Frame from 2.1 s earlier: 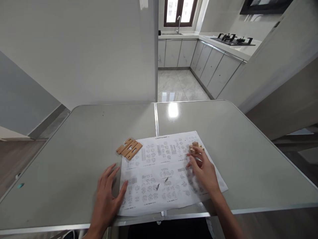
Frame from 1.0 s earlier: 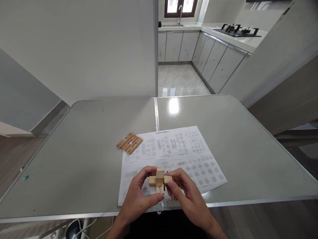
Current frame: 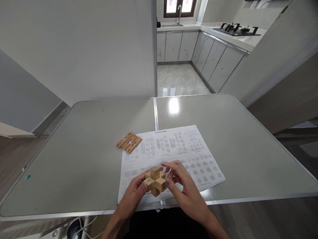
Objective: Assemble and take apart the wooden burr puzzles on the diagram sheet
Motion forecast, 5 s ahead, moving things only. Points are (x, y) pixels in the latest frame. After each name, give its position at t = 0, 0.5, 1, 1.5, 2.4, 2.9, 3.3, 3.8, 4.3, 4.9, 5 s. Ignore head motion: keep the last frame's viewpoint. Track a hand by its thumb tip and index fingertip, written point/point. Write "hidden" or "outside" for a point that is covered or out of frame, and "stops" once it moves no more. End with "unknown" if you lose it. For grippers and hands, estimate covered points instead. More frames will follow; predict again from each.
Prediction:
light wooden notched block: (156, 182) (157, 181) (158, 188) (159, 186) (166, 180) (163, 181) (163, 181) (163, 189) (149, 171) (124, 162) (125, 161)
light wooden notched block: (156, 181) (156, 179) (158, 184) (159, 183) (165, 179) (162, 179) (161, 180) (161, 186) (174, 171) (163, 174) (161, 174)
light wooden notched block: (156, 181) (157, 178) (155, 184) (156, 181) (167, 177) (163, 176) (163, 175) (165, 181) (178, 173) (167, 176) (165, 176)
left hand: (148, 183)/(160, 169) (163, 194)/(160, 169) (167, 206)/(165, 173) (166, 199)/(164, 173) (170, 195)/(170, 170) (167, 194)/(167, 176) (167, 193)/(167, 179) (167, 205)/(163, 193) (153, 181)/(150, 165) (130, 165)/(120, 158) (131, 164)/(120, 156)
right hand: (167, 178)/(160, 169) (165, 179)/(160, 177) (164, 186)/(160, 192) (166, 187)/(164, 181) (168, 181)/(166, 177) (167, 183)/(165, 177) (168, 184)/(166, 176) (168, 198)/(161, 170) (173, 185)/(173, 161) (162, 189)/(163, 163) (160, 189)/(161, 163)

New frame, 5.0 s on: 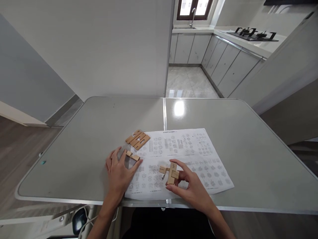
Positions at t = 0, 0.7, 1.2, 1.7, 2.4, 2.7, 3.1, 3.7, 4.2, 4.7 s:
light wooden notched block: (168, 172) (160, 175) (152, 172) (121, 163) (127, 166) (128, 166) (131, 163) stops
light wooden notched block: (172, 174) (162, 178) (164, 170) (146, 155) (138, 157) stops
left hand: (139, 159)/(128, 150) (154, 172)/(155, 173) (145, 170)/(145, 173) (117, 168)/(114, 171) (133, 168)/(125, 162) (134, 171)/(125, 162) (133, 173)/(127, 162) (124, 153)/(119, 156) (129, 146)/(125, 145) (139, 140)/(135, 131)
right hand: (167, 186)/(169, 161) (158, 192)/(158, 164) (160, 181)/(161, 160) (152, 159)/(140, 150) (143, 160)/(132, 154) (155, 165)/(143, 155) (191, 174)/(187, 167) (198, 170)/(196, 170) stops

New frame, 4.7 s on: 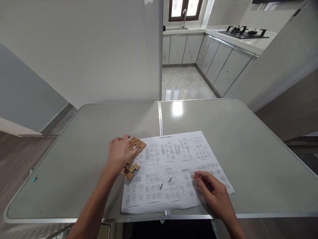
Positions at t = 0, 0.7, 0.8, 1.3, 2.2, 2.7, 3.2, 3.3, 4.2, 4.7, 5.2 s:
brown wooden plate with notched slot: (132, 141) (134, 139) (135, 139) hidden hidden hidden hidden hidden hidden (169, 162) (169, 161)
brown wooden plate with closed slot: (135, 145) (138, 143) (139, 142) (143, 142) (144, 142) hidden hidden hidden hidden (172, 169) (172, 169)
brown wooden plate with notched slot: (139, 149) (141, 148) (142, 147) (145, 147) (146, 146) (148, 145) (154, 147) (156, 148) (176, 169) (177, 176) (176, 178)
left hand: (136, 148)/(131, 139) (136, 147)/(135, 141) (137, 147)/(136, 141) (145, 144)/(141, 140) (141, 150)/(141, 147) (143, 150)/(143, 146) (150, 153)/(150, 146) (150, 153)/(151, 146) (170, 173)/(174, 165) (167, 166)/(165, 160) (168, 167)/(162, 168)
right hand: (197, 178)/(194, 175) (197, 178)/(194, 176) (197, 178)/(194, 176) (197, 178)/(194, 176) (197, 178)/(194, 176) (198, 178)/(194, 176) (198, 177)/(194, 176) (198, 178)/(194, 176) (198, 179)/(194, 176) (196, 179)/(193, 177) (182, 181)/(179, 171)

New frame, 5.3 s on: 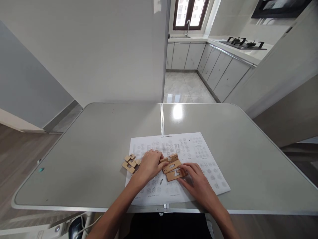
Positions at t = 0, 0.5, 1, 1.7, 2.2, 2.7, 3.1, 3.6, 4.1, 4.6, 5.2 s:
brown wooden plate with notched slot: (169, 159) (165, 157) (164, 164) (162, 163) (160, 162) (161, 165) (162, 167) (165, 169) (170, 169) (172, 170) (173, 167)
brown wooden plate with closed slot: (172, 167) (172, 167) (172, 167) (172, 166) (167, 163) (169, 158) (169, 160) (173, 162) (171, 164) (166, 169) (168, 168)
brown wooden plate with notched slot: (175, 174) (177, 178) (183, 175) (186, 176) stops
left hand: (167, 163)/(162, 164) (163, 161)/(161, 164) (158, 168)/(159, 173) (156, 165)/(158, 169) (155, 165)/(158, 169) (155, 167)/(156, 171) (157, 169)/(159, 174) (163, 169)/(165, 176) (165, 169)/(166, 177) (165, 170)/(167, 181) (168, 172)/(170, 180)
right hand: (181, 176)/(179, 168) (182, 180)/(180, 179) (185, 173)/(185, 179) (182, 170)/(179, 164) (170, 165)/(172, 168) (171, 166)/(167, 157) (174, 171)/(169, 154) (175, 174)/(174, 155) (176, 179)/(171, 156) (174, 184)/(167, 162) (176, 182)/(168, 161)

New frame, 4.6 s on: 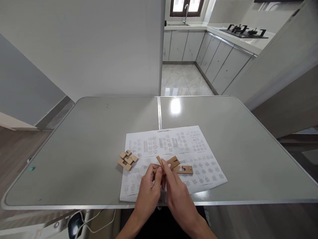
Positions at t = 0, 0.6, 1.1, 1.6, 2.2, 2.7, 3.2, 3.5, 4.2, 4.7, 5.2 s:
brown wooden plate with notched slot: (168, 166) (170, 163) (169, 162) (167, 163) (166, 161) (154, 157) (158, 161) (161, 164) (170, 172) (170, 173) (169, 171)
brown wooden plate with closed slot: (163, 165) (164, 164) (165, 165) (162, 166) (162, 164) (153, 159) (156, 163) (158, 165) (166, 173) (167, 168) (166, 168)
brown wooden plate with notched slot: (183, 170) (183, 170) (183, 170) (183, 170) (183, 170) (181, 170) (181, 169) (188, 165) (168, 164) (167, 171) (166, 172)
left hand: (162, 167)/(163, 177) (165, 168)/(167, 176) (163, 167)/(166, 175) (162, 168)/(165, 175) (161, 165)/(163, 174) (153, 161)/(155, 168) (154, 166)/(157, 171) (155, 168)/(158, 172) (161, 172)/(163, 176) (161, 173)/(162, 176) (160, 170)/(163, 171)
right hand: (171, 180)/(163, 158) (173, 178)/(164, 157) (171, 177)/(172, 158) (173, 179)/(167, 166) (174, 178)/(168, 165) (191, 172)/(188, 162) (187, 172)/(187, 168) (193, 168)/(193, 168) (169, 150)/(168, 160) (160, 159)/(164, 164) (161, 161)/(164, 165)

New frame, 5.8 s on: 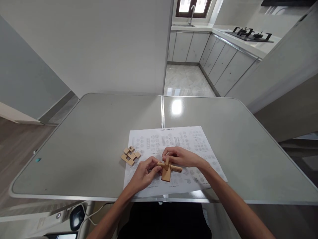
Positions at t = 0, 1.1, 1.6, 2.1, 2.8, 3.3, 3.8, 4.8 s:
light wooden notched block: (130, 154) (130, 154) (130, 154) (130, 154) (129, 155) (151, 157) (166, 160) (159, 158)
light wooden notched block: (128, 159) (128, 159) (128, 159) (128, 159) (127, 160) (146, 160) (161, 161) hidden
light wooden notched block: (135, 152) (135, 152) (135, 152) (135, 152) (134, 153) (155, 155) (171, 160) (166, 159)
brown wooden plate with notched slot: (169, 167) (194, 136) (206, 129) stops
brown wooden plate with closed slot: (167, 164) (195, 134) (206, 128) stops
brown wooden plate with notched slot: (166, 169) (193, 136) (205, 130) stops
left hand: (163, 166)/(161, 168) (160, 163)/(162, 157) (161, 164)/(163, 161) (159, 168)/(163, 167) (138, 159)/(126, 147) (155, 161)/(151, 146) (171, 173)/(168, 149) (162, 169)/(158, 150)
right hand: (163, 159)/(165, 163) (200, 135)/(201, 139) (211, 128)/(214, 130) (215, 128)/(214, 129) (192, 163)/(191, 157) (190, 166)/(189, 160) (185, 168)/(182, 164) (172, 162)/(165, 158)

